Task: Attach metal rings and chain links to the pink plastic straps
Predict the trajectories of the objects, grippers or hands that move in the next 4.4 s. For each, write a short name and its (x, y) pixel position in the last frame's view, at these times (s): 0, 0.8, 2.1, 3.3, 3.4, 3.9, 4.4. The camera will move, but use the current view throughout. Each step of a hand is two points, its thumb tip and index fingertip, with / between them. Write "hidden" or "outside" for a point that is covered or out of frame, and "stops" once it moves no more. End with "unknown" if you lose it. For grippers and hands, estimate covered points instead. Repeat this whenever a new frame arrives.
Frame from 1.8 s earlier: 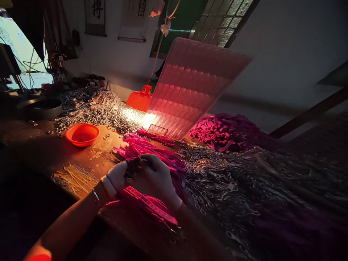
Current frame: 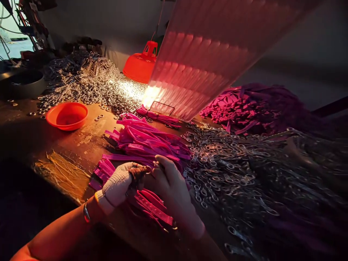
handful of metal rings: (137, 178) (124, 164) (152, 167) (143, 207) (148, 210) (146, 210) (142, 182)
pink plastic strap: hidden hidden (157, 153) (163, 175) (173, 177) (173, 191) (157, 187)
small metal ring: (154, 165) (133, 175) (172, 159) hidden hidden hidden hidden
left hand: (147, 168)/(148, 174) (134, 157)/(132, 162) (161, 168)/(161, 169) (155, 207)/(151, 212) (156, 209)/(154, 214) (160, 208)/(152, 215) (146, 179)/(146, 180)
right hand: (157, 169)/(153, 158) (133, 176)/(135, 176) (175, 161)/(171, 163) (164, 205)/(158, 198) (165, 205)/(159, 197) (163, 206)/(159, 203) (172, 200)/(173, 200)

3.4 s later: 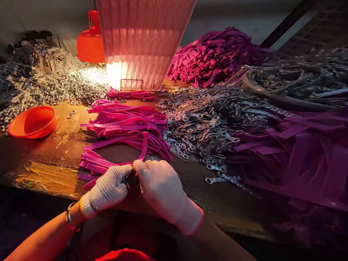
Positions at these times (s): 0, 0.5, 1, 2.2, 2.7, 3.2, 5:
handful of metal rings: (130, 181) (130, 181) (119, 159) (124, 208) (131, 200) (134, 188) hidden
pink plastic strap: (145, 145) (149, 156) (135, 159) hidden hidden hidden hidden
small metal ring: hidden hidden hidden (181, 156) (141, 184) (144, 185) hidden
left hand: (137, 177)/(137, 182) (140, 174)/(137, 183) (120, 156)/(123, 157) (135, 188)/(140, 196) (137, 182)/(142, 183) (141, 181)/(144, 170) (116, 180)/(113, 183)
right hand: (143, 170)/(138, 166) (144, 172)/(141, 171) (150, 165)/(153, 164) (181, 161)/(177, 157) (140, 186)/(141, 176) (146, 183)/(146, 174) unknown

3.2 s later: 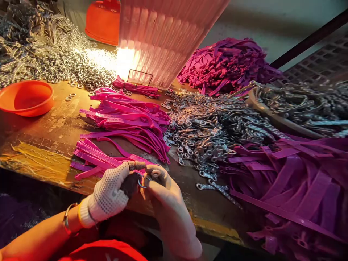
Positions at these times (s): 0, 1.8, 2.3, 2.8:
handful of metal rings: (130, 184) hidden hidden (102, 192)
left hand: (140, 178)/(143, 167) (111, 172)/(107, 175) unknown

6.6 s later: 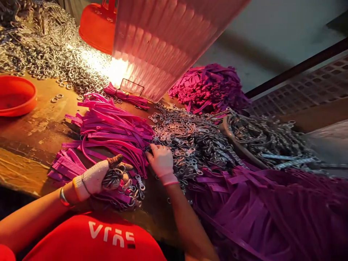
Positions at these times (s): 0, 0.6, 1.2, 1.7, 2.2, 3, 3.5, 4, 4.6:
translucent ribbed plastic tray: (166, 42) (166, 42) (166, 42) (166, 42) (166, 42) (166, 42) (166, 42) (151, 93) outside
handful of metal rings: (113, 178) (114, 192) (104, 196) (113, 194) (106, 175) hidden hidden (97, 187) (96, 185)
pink plastic strap: (122, 146) (101, 159) (85, 164) (87, 162) hidden hidden hidden hidden hidden
small metal ring: hidden hidden hidden hidden (139, 153) (129, 179) (120, 204) (155, 118) (134, 102)
left hand: (124, 157)/(131, 169) (129, 181)/(132, 167) (118, 182)/(118, 186) (125, 187)/(118, 193) (121, 161)/(121, 162) unknown
right hand: (149, 152)/(151, 148) (139, 170)/(135, 165) (128, 180)/(125, 171) (127, 188)/(126, 196) (137, 156)/(134, 156) (115, 201)/(109, 198) (120, 209)/(108, 204) (159, 121)/(149, 118) (132, 101)/(130, 103)

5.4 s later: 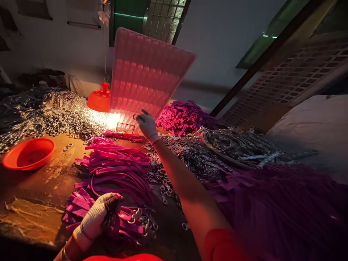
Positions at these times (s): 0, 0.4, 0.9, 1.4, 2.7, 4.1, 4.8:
translucent ribbed plastic tray: (144, 78) (144, 102) stops
handful of metal rings: (111, 214) (108, 209) (116, 212) (118, 216) hidden (126, 222) (125, 225)
pink plastic strap: hidden hidden (103, 184) (106, 192) (109, 199) hidden hidden
small metal ring: (135, 117) (124, 146) (128, 195) hidden hidden hidden hidden
left hand: (121, 196)/(120, 204) (115, 191)/(118, 197) (127, 197)/(125, 199) (131, 207)/(126, 219) unknown
right hand: (137, 117)/(134, 120) (127, 146)/(123, 146) (130, 199)/(123, 194) (135, 205)/(132, 201) (137, 224)/(142, 217) (130, 214)/(127, 207) (124, 215)/(120, 204)

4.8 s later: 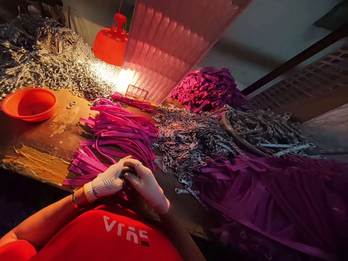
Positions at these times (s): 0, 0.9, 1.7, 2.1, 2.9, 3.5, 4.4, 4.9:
handful of metal rings: (126, 181) (121, 189) hidden hidden (122, 148) (122, 153) (116, 164) (116, 166)
pink plastic strap: (106, 155) (108, 156) (107, 150) (99, 151) hidden hidden hidden hidden
pink plastic strap: hidden hidden hidden hidden (119, 131) (110, 135) (100, 146) (100, 147)
small metal ring: hidden hidden (160, 173) (129, 163) hidden hidden hidden hidden
left hand: (126, 180)/(137, 163) (136, 179)/(129, 185) (138, 165)/(141, 164) (123, 169)/(125, 168) (122, 138)/(127, 138) (127, 145)/(130, 143) (129, 158)/(126, 160) (127, 159)/(123, 162)
right hand: (127, 174)/(123, 165) (133, 182)/(133, 188) (164, 173)/(158, 170) (132, 163)/(130, 165) (144, 131)/(142, 131) (140, 150)/(136, 156) (139, 168)/(135, 163) (130, 165)/(127, 163)

